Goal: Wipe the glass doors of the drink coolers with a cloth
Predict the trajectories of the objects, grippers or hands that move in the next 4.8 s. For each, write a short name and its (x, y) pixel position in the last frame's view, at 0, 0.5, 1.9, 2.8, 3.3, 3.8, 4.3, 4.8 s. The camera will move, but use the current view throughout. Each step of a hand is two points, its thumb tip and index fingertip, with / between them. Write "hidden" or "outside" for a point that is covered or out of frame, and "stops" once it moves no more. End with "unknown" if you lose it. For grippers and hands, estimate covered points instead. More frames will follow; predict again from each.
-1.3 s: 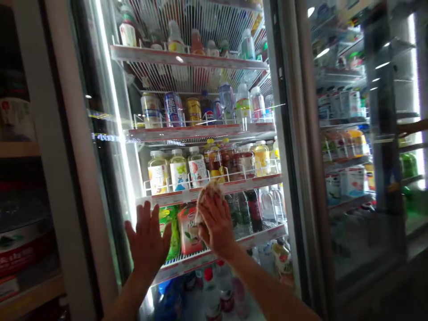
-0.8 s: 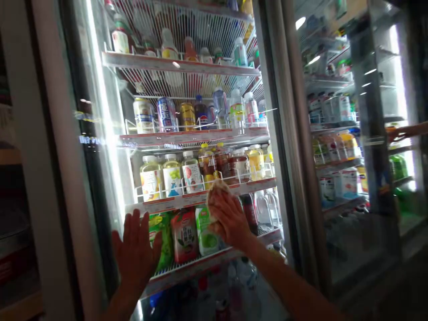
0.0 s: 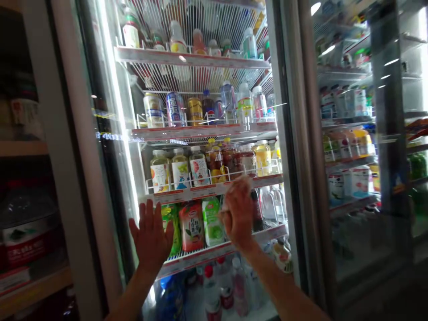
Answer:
beige cleaning cloth: (239, 187) (221, 208) (244, 221) (221, 235) (243, 211) (214, 239) (205, 255) (236, 240)
left hand: (169, 220)/(158, 204) (174, 236)/(163, 221) unknown
right hand: (233, 212)/(231, 195) (224, 230)/(220, 213) (241, 244)/(238, 227) (225, 257)/(216, 240) (242, 239)/(239, 222) (221, 262)/(213, 244) (218, 273)/(207, 258) (229, 265)/(221, 248)

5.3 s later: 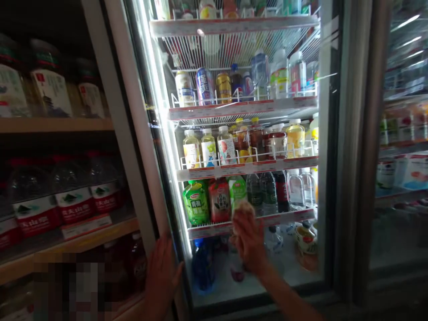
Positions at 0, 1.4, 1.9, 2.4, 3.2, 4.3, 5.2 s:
beige cleaning cloth: (243, 212) (296, 204) (249, 213) (277, 196) (294, 188) (237, 191) (239, 181)
left hand: (180, 258)/(172, 241) (213, 243)/(206, 227) (211, 244)/(206, 228) (213, 228)/(204, 211) (211, 229)/(204, 212) (201, 219)/(183, 203) (213, 200)/(197, 182)
right hand: (229, 238)/(222, 223) (291, 220)/(291, 203) (255, 227)/(250, 210) (261, 216)/(261, 199) (278, 205)/(278, 189) (242, 213)/(235, 200) (249, 196)/(241, 183)

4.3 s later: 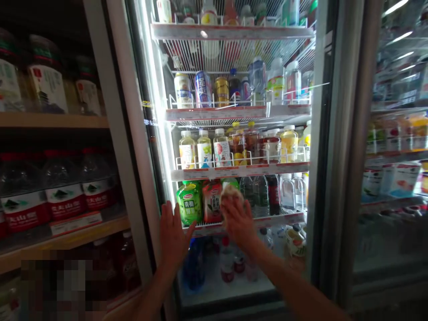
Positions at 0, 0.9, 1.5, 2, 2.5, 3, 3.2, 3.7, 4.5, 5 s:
beige cleaning cloth: (231, 193) (233, 184) (313, 159) (284, 150) (238, 168) (280, 137) (265, 129) (219, 134) (165, 140) (217, 147)
left hand: (193, 220)/(176, 204) (206, 202)/(191, 183) (204, 188)/(188, 169) (207, 183)/(191, 162) (210, 182)/(193, 160) (199, 170)/(186, 149) (199, 171)/(185, 151) (191, 156)/(175, 136) (157, 162)/(139, 140) (198, 145)/(187, 123)
right hand: (234, 216)/(228, 202) (242, 199)/(235, 186) (283, 172)/(296, 154) (270, 172)/(276, 153) (251, 182)/(244, 166) (268, 155)/(269, 136) (256, 153)/(257, 132) (234, 150)/(224, 132) (183, 163)/(163, 151) (229, 157)/(215, 145)

